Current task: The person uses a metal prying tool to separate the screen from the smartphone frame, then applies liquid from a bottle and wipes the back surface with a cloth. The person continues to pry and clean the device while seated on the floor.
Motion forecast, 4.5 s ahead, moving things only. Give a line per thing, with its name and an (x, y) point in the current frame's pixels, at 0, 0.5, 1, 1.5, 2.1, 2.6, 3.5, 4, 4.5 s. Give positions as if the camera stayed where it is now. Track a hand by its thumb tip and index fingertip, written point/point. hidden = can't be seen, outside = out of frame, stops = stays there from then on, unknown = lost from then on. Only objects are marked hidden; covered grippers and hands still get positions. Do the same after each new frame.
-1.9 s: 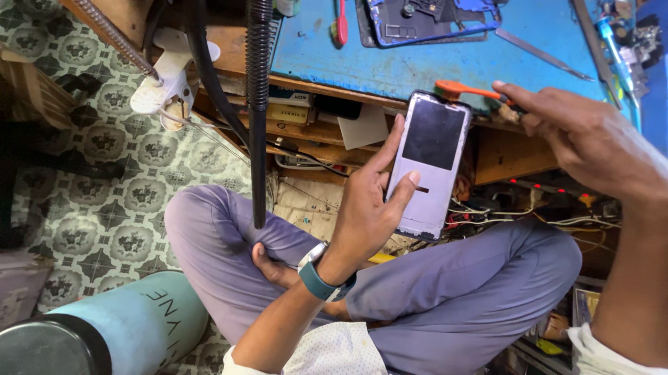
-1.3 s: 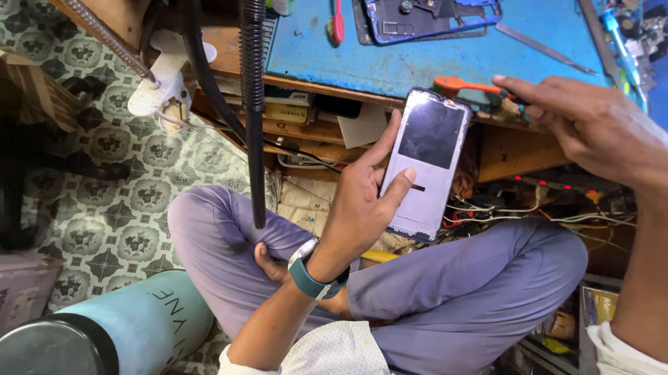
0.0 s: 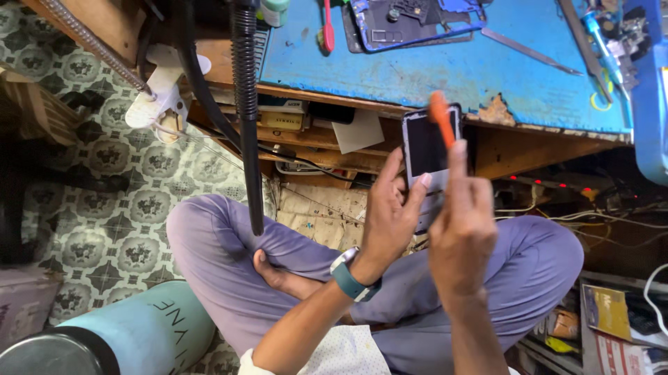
silver and black phone screen panel: (430, 161) (431, 161) (434, 165) (432, 167) (410, 162) (394, 141) (389, 130) (392, 131) (388, 127)
orange toothbrush: (446, 130) (432, 132) (447, 138) (478, 131) outside (580, 22) (591, 68) stops
flat metal prying tool: (530, 52) (530, 52) (530, 52) (530, 52) (530, 52) (521, 41) (512, 101) (604, 104) (479, 167)
left hand: (429, 179)/(415, 145) (429, 179)/(417, 147) (427, 178)/(413, 142) (426, 177)/(411, 147) (409, 166)/(371, 99) (393, 177)/(422, 106) (392, 167)/(427, 105) (392, 167)/(427, 109) (393, 162)/(423, 104)
right hand: (453, 193)/(465, 144) (441, 192)/(451, 144) (459, 195)/(464, 149) (479, 188)/(492, 146) (578, 60)/(567, 23) (560, 53)/(569, 49) (522, 111)/(525, 100) (576, 98)/(592, 94) (467, 141)/(466, 129)

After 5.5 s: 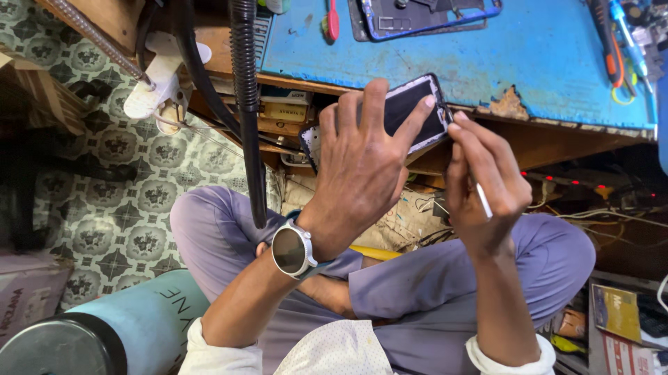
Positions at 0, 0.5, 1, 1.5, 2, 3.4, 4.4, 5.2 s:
flat metal prying tool: (473, 177) (474, 174) (475, 171) (481, 168) (468, 180) (496, 157) (560, 155) (521, 145)
left hand: (395, 155)/(428, 96) (396, 166)/(425, 96) (392, 150)/(425, 93) (393, 141)/(427, 92) (392, 160)/(427, 92) (386, 157)/(422, 94) (392, 146)/(425, 80) (405, 153)/(431, 87)
right hand: (464, 139)/(458, 127) (505, 152)/(507, 129) (463, 141)/(462, 127) (465, 133)/(461, 121) (465, 138)/(464, 120) (479, 126)/(473, 104) (596, 186)/(556, 109) (494, 128)/(488, 115)

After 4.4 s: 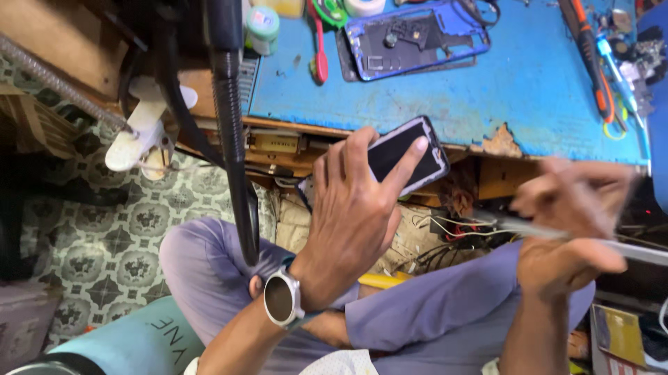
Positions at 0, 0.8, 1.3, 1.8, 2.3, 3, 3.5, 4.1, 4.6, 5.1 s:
silver and black phone screen panel: (381, 164) (390, 168) (390, 175) (388, 175) (384, 173) (381, 165) (382, 170) outside (442, 362) (375, 313)
flat metal prying tool: (574, 240) (522, 219) (505, 236) (497, 226) (504, 230) (497, 222) (527, 233) (516, 107) (514, 113) (514, 113)
left hand: (388, 200)/(422, 138) (403, 208)/(428, 144) (401, 213)/(429, 149) (398, 215)/(431, 150) (394, 210)/(427, 148) (390, 206)/(422, 143) (389, 211)/(421, 145) outside/(535, 365) outside/(472, 356) (398, 351)/(377, 293)
right hand: (612, 262)/(562, 168) (496, 187)/(489, 170) (475, 203)/(473, 184) (472, 186)/(470, 172) (482, 198)/(476, 180) (474, 182)/(469, 173) (500, 184)/(507, 165) (523, 135)/(542, 111) outside (426, 334)/(422, 294)

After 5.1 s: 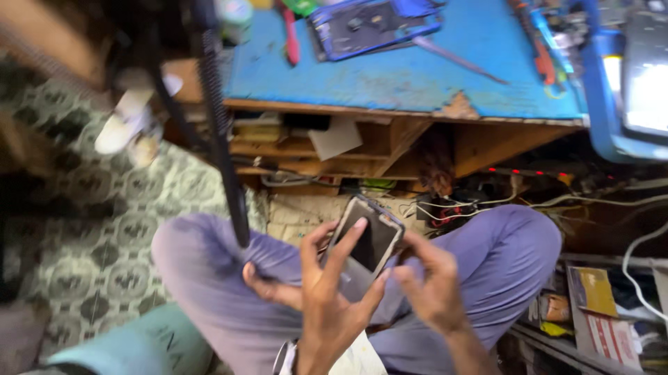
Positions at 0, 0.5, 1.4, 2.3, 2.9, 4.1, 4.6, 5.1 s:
silver and black phone screen panel: (360, 248) (366, 283) (372, 284) (360, 244) (509, 52) (504, 63) stops
black phone body with exposed battery: (647, 78) (647, 78) (647, 78) (647, 78) (647, 78) (415, 186) (368, 203) (368, 196)
left hand: (382, 277)/(359, 222) (361, 277)/(346, 242) (359, 260)/(357, 244) (337, 196)/(336, 203) (334, 241)/(345, 222) (379, 188)/(390, 176) (352, 205)/(358, 187) (352, 197)/(354, 181)
right hand: (405, 261)/(401, 234) (385, 273)/(386, 270) (656, 184)/outside (374, 240)/(370, 222) (552, 29)/(562, 38) (467, 218)/(416, 197) (386, 181)/(385, 160) (376, 169)/(381, 160)

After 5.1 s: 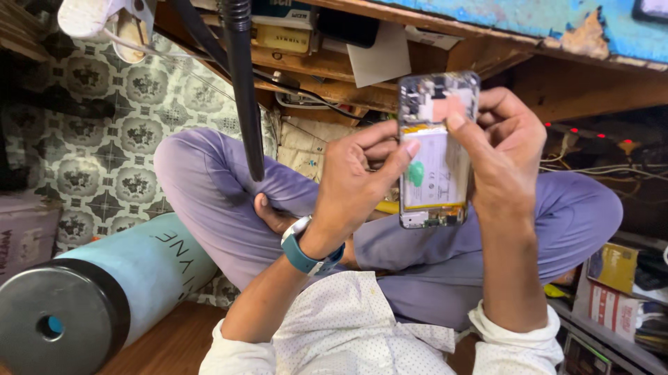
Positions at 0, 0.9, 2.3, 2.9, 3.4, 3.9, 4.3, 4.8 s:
black phone body with exposed battery: (436, 150) (418, 110) (379, 122) (377, 123) (388, 123) (401, 148) (391, 96) (403, 61)
clear spray bottle: hidden hidden (495, 247) (489, 231) (483, 186) (511, 185) hidden hidden
left hand: (414, 148)/(418, 125) (369, 111)/(453, 79) (394, 144)/(352, 56) (397, 142)/(360, 60) (409, 143)/(371, 63) (425, 165)/(411, 95) (428, 124)/(369, 34) (433, 73)/(403, 3)
right hand: (450, 114)/(457, 103) (536, 155)/(537, 152) (579, 225)/(536, 138) (484, 221)/(573, 150) (451, 164)/(525, 144) (473, 155)/(559, 129) (470, 91)/(491, 85) (486, 87)/(492, 78)

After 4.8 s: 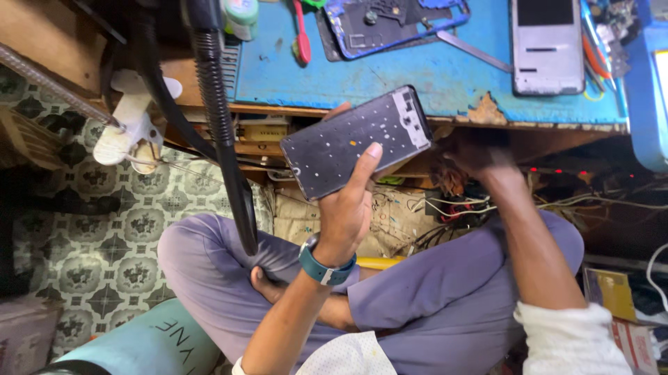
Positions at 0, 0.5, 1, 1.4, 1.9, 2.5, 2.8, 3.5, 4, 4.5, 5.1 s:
black phone body with exposed battery: (356, 143) (355, 141) (349, 151) (355, 146) (331, 129) (362, 135) (404, 134) (453, 114) (412, 144) (429, 161) (386, 143)
red and orange patterned cloth: (449, 174) (450, 169) (447, 181) (480, 192) (554, 332) outside outside (527, 319) (579, 300) (595, 315) (517, 268)
left hand: (378, 150)/(346, 105) (376, 150)/(345, 104) (371, 159)/(339, 120) (380, 157)/(342, 104) (347, 143)/(324, 89) (383, 150)/(355, 96) (434, 144)/(395, 88) (472, 120)/(450, 68) (443, 148)/(425, 122) (463, 166)/(415, 113) (417, 145)/(372, 95)
right hand: (439, 145)/(444, 137) (452, 189)/(469, 178) (413, 166)/(429, 163) (555, 183)/(536, 183) outside outside (615, 365)/(646, 362) (655, 265)/(666, 261) (659, 300)/(665, 289) outside (553, 256)/(548, 252)

